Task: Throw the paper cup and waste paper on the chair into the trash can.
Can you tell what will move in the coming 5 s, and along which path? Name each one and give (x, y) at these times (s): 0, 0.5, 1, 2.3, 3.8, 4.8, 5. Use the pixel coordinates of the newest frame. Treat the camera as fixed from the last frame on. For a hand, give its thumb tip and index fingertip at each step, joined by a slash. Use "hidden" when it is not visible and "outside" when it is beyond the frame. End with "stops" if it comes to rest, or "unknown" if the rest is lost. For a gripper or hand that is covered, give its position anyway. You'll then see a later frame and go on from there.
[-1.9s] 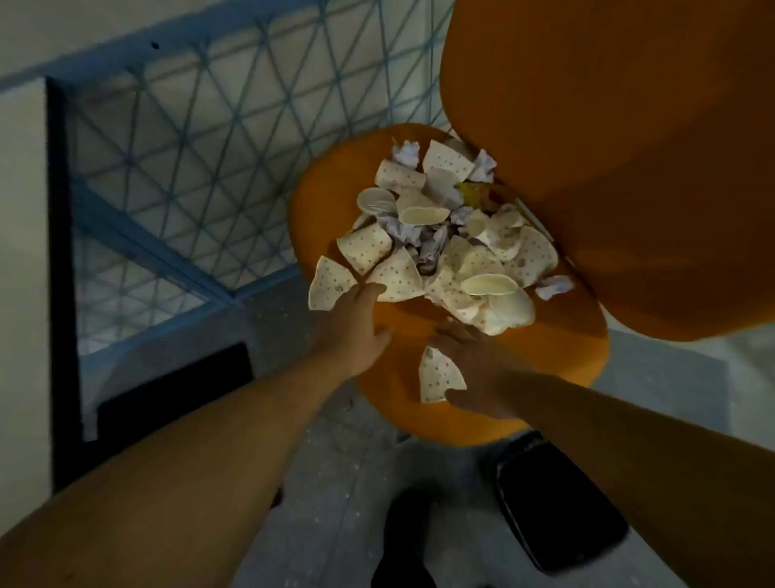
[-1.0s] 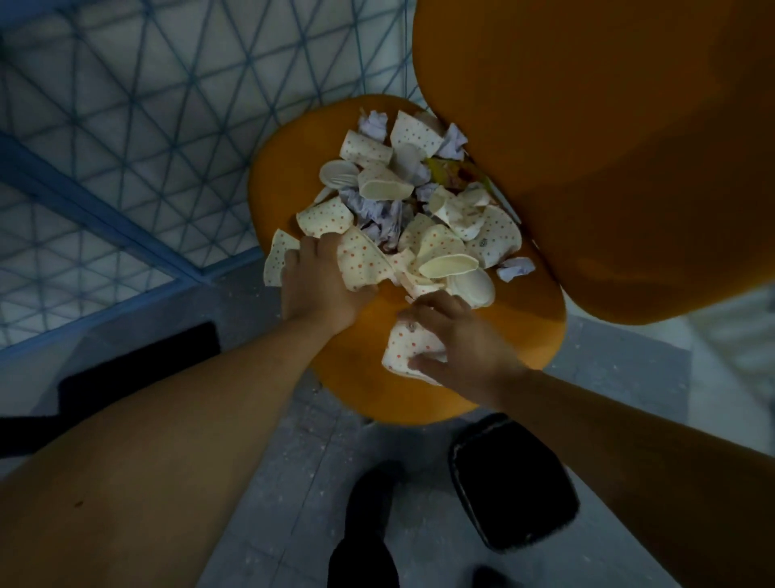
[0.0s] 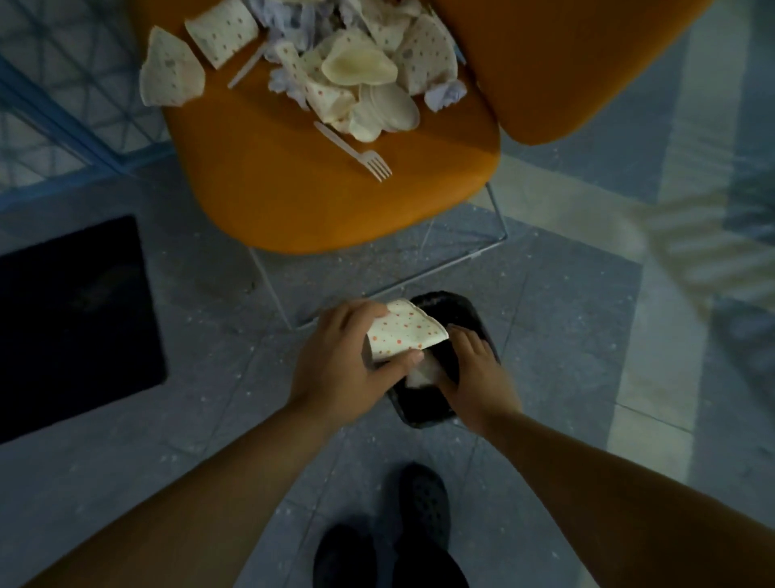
dotted paper cup: (406, 330) (432, 347) hidden hidden hidden hidden hidden
round plastic lid: (385, 107) (385, 107) (385, 107) (377, 94) (421, 176) hidden hidden
round plastic lid: (396, 107) (396, 107) (396, 107) (393, 98) (483, 151) hidden hidden
left hand: (418, 354)/(390, 315) (437, 360)/(426, 315) (431, 216)/(422, 205) (370, 76)/(360, 60) (417, 146)/(403, 155) (424, 304)/(419, 284) (418, 231)/(414, 213)
right hand: (435, 368)/(443, 322) (476, 339)/(468, 308) (472, 239)/(460, 201) (389, 107)/(385, 85) (510, 145)/(509, 135) (468, 319)/(454, 299) (456, 276)/(442, 257)

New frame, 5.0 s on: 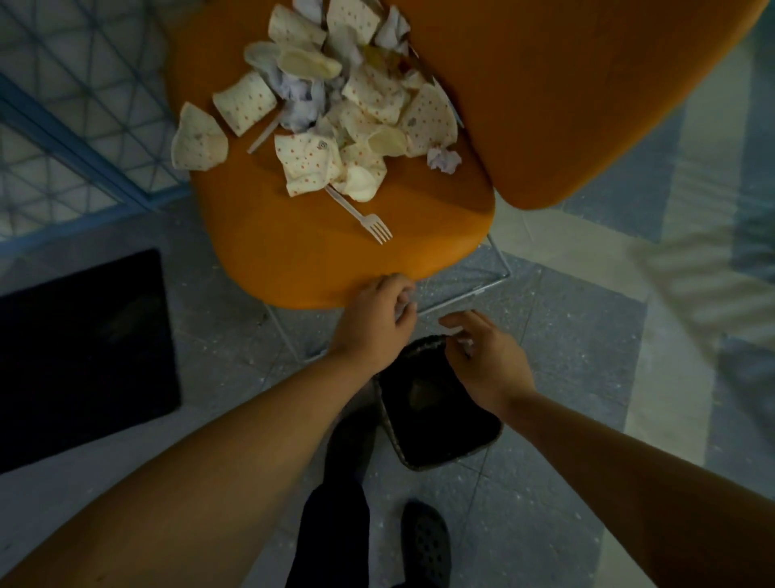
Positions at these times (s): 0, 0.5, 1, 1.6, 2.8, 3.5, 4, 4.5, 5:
white plastic fork: (361, 217) (361, 217) (380, 190) (395, 165) hidden hidden hidden hidden hidden
crumpled white paper: (443, 160) (443, 160) (437, 161) (459, 243) hidden hidden hidden hidden hidden
white plastic spoon: (266, 132) (266, 132) (266, 132) (266, 132) (266, 132) (266, 132) (266, 132) (283, 108) (269, 83)
left hand: (416, 300)/(413, 282) (389, 242)/(382, 196) (386, 195)/(383, 194) (407, 173)/(414, 136) (421, 341)/(425, 320) (283, 106)/(280, 96) (272, 130)/(265, 124) (278, 117)/(272, 120) (262, 81)/(262, 84)
right hand: (450, 341)/(438, 323) (409, 192)/(400, 172) (431, 182)/(431, 150) (452, 242)/(453, 229) (449, 400)/(441, 368) (361, 166)/(355, 148) (297, 58)/(304, 46) (261, 31)/(268, 25) (285, 69)/(282, 55)

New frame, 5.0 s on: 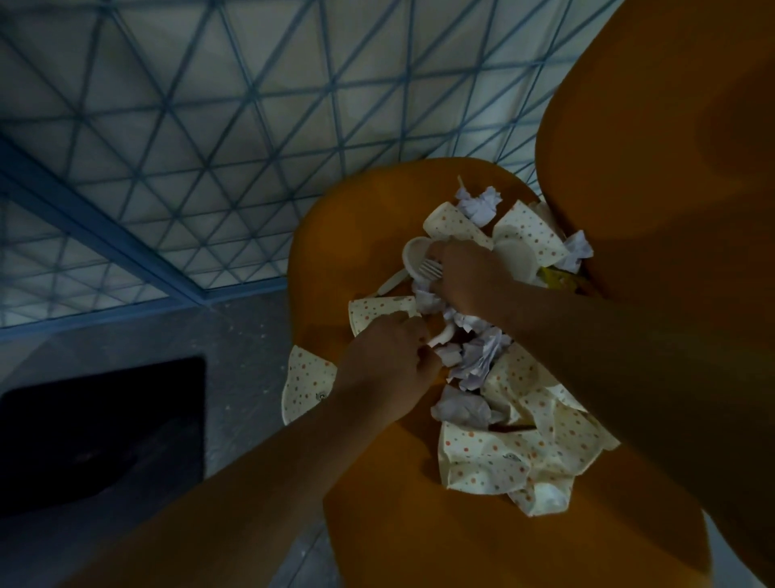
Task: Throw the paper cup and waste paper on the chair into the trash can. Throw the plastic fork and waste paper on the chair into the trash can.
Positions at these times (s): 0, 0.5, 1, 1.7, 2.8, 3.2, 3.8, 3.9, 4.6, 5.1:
white plastic spoon: (441, 337) (453, 367) (554, 507) outside hidden hidden hidden hidden hidden hidden
white plastic fork: (432, 269) (508, 256) outside outside hidden hidden hidden hidden hidden hidden
dotted paper cup: (308, 384) (308, 384) (308, 384) (308, 384) (313, 370) (314, 365) (332, 363) (329, 360) (377, 389) (522, 580)
dotted paper cup: (380, 313) (380, 313) (380, 313) (380, 313) (380, 313) (380, 313) (377, 334) (380, 334) (504, 446) outside
left hand: (434, 338)/(427, 331) (479, 367)/(470, 359) (606, 537)/(579, 508) outside outside/(468, 562) (369, 441)/(292, 359) (356, 405)/(304, 343) (352, 404)/(298, 341) (477, 566)/(385, 464) outside
right hand: (435, 275)/(430, 251) (494, 263)/(500, 227) (694, 461)/(745, 378) outside outside (458, 472)/(442, 414) (381, 367)/(349, 301) (386, 359)/(350, 304) (501, 528)/(526, 433) outside

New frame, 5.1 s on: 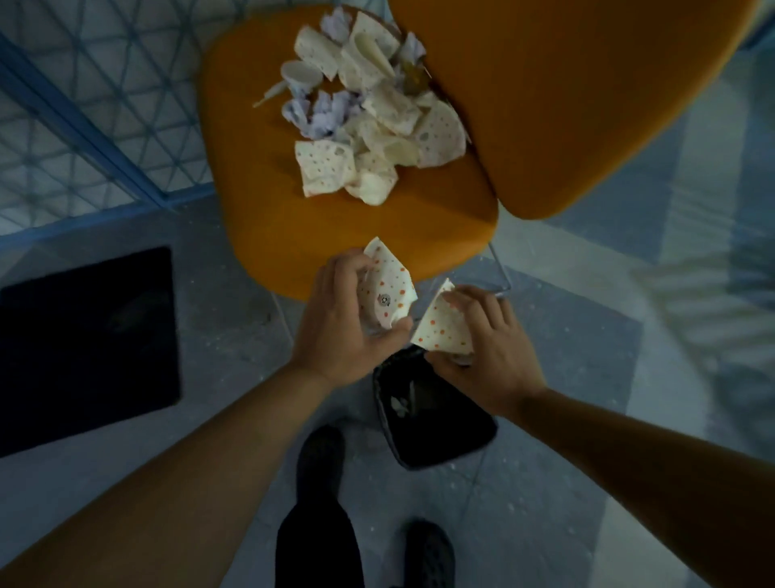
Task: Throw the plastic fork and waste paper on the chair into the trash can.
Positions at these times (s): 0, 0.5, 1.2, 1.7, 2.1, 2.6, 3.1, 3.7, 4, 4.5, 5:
dotted paper cup: (386, 285) (422, 389) (416, 403) stops
dotted paper cup: (318, 51) (318, 51) (318, 51) (318, 51) (323, 48) (332, 48) (306, 5) (387, 300) (418, 364) (411, 394) (411, 394)
dotted paper cup: (364, 64) (364, 64) (364, 64) (364, 64) (361, 66) (373, 69) (398, 67) (449, 362) (454, 394) stops
left hand: (411, 320)/(375, 262) (443, 433)/(429, 366) (398, 210)/(391, 198) (285, 43)/(270, 20) (320, 36)/outside (334, 28)/(311, 1) outside (399, 317)/(385, 256) (428, 389)/(422, 338) (437, 379)/(441, 348) (425, 217)/(430, 181)
right hand: (428, 356)/(447, 294) (462, 412)/(476, 362) (422, 258)/(425, 224) (346, 65)/(352, 39) (346, 53)/(357, 10) (362, 44)/(366, 11) (389, 36)/outside (451, 377)/(454, 334) (459, 433)/(473, 385) (458, 389)/(462, 349) (446, 250)/(440, 224)

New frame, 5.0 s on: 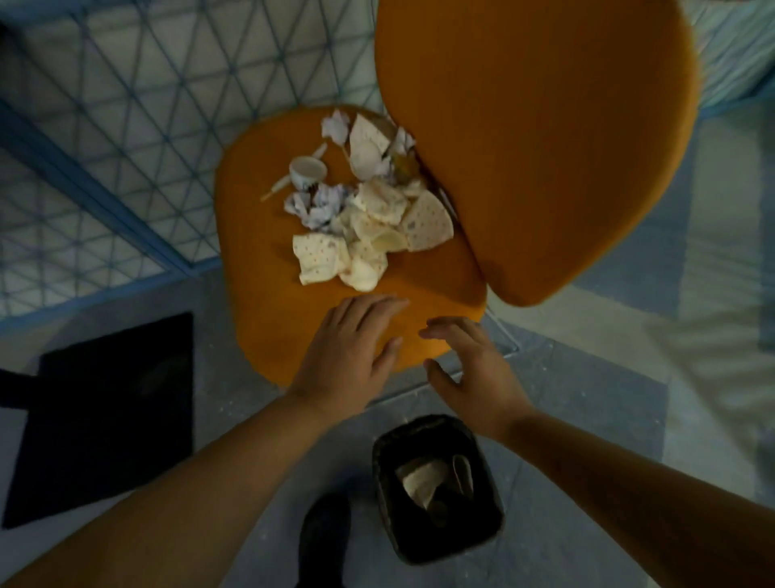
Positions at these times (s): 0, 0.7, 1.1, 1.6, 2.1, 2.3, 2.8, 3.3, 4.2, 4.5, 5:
crumpled white paper: (298, 205) (298, 205) (303, 211) (292, 184) (330, 247) (364, 311) (403, 436) (421, 501) stops
crumpled white paper: (321, 213) (321, 213) (317, 212) (327, 169) (372, 266) (417, 376) (427, 502) hidden hidden hidden hidden
crumpled white paper: (323, 194) (323, 194) (323, 194) (323, 194) (323, 194) (323, 194) (323, 194) (323, 194) (323, 194) (323, 194) (329, 179)
left hand: (400, 333)/(405, 298) (312, 210)/(303, 191) (303, 207)/(304, 184) (290, 175)/(286, 161) (342, 246)/(329, 215) (378, 325)/(369, 289) (415, 465)/(408, 431) (430, 468)/(428, 436) (335, 203)/(330, 184) (311, 165)/(306, 144) (331, 190)/(333, 191)
right hand: (424, 359)/(418, 334) (330, 183)/(330, 165) (315, 219)/(320, 195) (318, 182)/(323, 160) (348, 283)/(358, 244) (394, 390)/(401, 346) (434, 518)/(452, 449) (442, 480)/(445, 430) (362, 234)/(364, 204) (339, 174)/(346, 158) (338, 190)/(348, 168)

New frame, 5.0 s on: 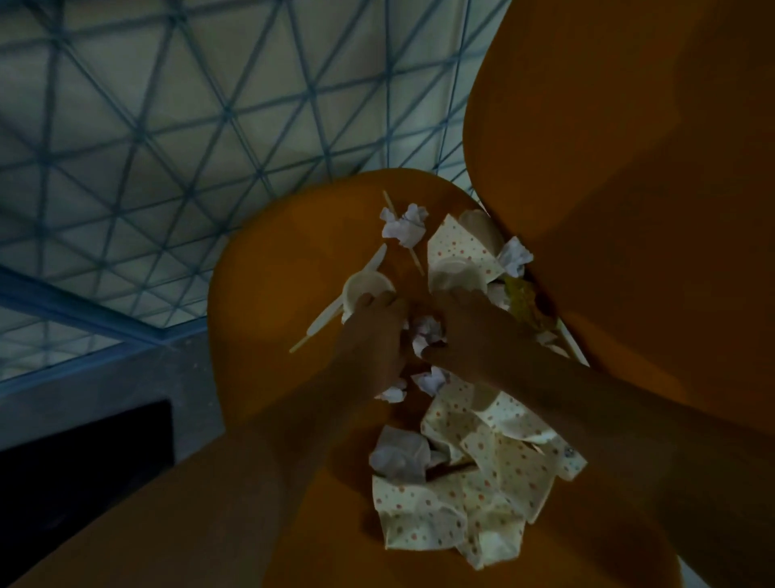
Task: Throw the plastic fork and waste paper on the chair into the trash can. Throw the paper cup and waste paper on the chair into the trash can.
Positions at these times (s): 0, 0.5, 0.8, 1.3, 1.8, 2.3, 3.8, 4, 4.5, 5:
crumpled white paper: (403, 323) (394, 304) (399, 321) outside outside outside hidden hidden hidden hidden
crumpled white paper: (427, 335) (425, 335) (451, 318) outside outside hidden hidden hidden hidden hidden
round plastic lid: (367, 292) (367, 292) (367, 292) (367, 292) (367, 292) hidden (368, 295) (372, 300) (373, 290) (447, 415)
crumpled white paper: (404, 224) (404, 224) (404, 224) (404, 224) (404, 224) (404, 224) (404, 224) (404, 224) (398, 230) (537, 445)
left hand: (407, 339)/(402, 327) (405, 305)/(402, 305) (412, 325)/(406, 291) outside outside outside (388, 281)/(344, 236) (387, 304)/(342, 260) (364, 262)/(362, 259) (461, 446)/(446, 430)
right hand: (420, 343)/(427, 295) (417, 332)/(420, 299) (432, 331)/(457, 307) outside outside outside (423, 259)/(424, 219) (399, 243)/(396, 190) (390, 235)/(388, 225) (535, 492)/(514, 419)

